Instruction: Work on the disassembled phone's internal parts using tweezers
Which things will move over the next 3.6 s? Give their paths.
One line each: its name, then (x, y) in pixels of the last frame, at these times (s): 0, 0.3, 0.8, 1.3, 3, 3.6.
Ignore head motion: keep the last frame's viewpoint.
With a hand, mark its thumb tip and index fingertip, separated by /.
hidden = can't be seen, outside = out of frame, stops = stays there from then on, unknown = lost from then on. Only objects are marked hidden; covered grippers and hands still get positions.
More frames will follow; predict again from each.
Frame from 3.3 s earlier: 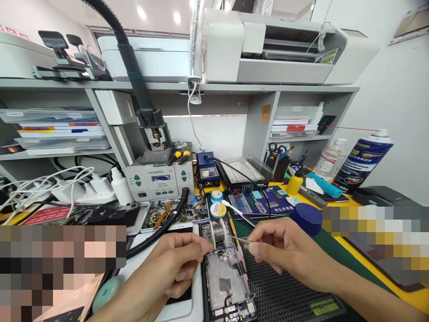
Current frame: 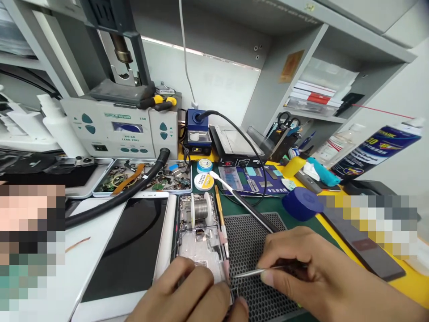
metal tweezers: (268, 270) (278, 268) (265, 285) (259, 285) (257, 281) (260, 285)
right hand: (264, 273)/(268, 287) (270, 273)/(266, 275) (263, 290)/(263, 307) (263, 287)/(267, 311) (250, 283)/(256, 294) (251, 287)/(258, 301)

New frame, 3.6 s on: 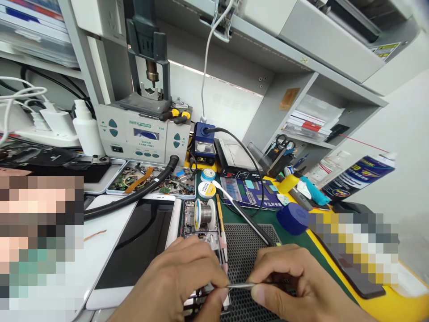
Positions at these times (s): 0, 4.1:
metal tweezers: (255, 285) (267, 288)
left hand: (211, 280)/(226, 306) (199, 264)/(221, 274)
right hand: (248, 286)/(252, 301) (263, 291)/(259, 295)

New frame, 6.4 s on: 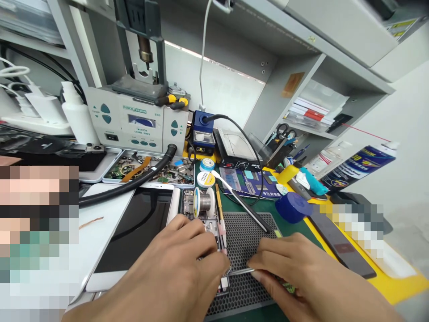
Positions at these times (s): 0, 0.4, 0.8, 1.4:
metal tweezers: (255, 269) (261, 270) (259, 271) (344, 257)
right hand: (260, 270)/(255, 287) (262, 273)/(253, 281) (262, 274)/(250, 275) (304, 232)/(294, 241)

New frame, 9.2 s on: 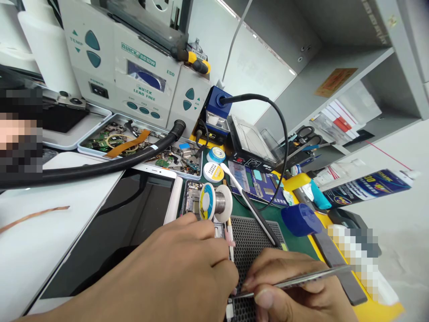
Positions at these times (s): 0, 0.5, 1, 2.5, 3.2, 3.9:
metal tweezers: (295, 282) (290, 282) (292, 283) (300, 287) (309, 295) (312, 301)
right hand: (251, 300)/(244, 295) (248, 305)/(249, 294) (252, 304)/(248, 288) (253, 315)/(252, 303) (250, 315)/(247, 302) (248, 319)/(246, 305)

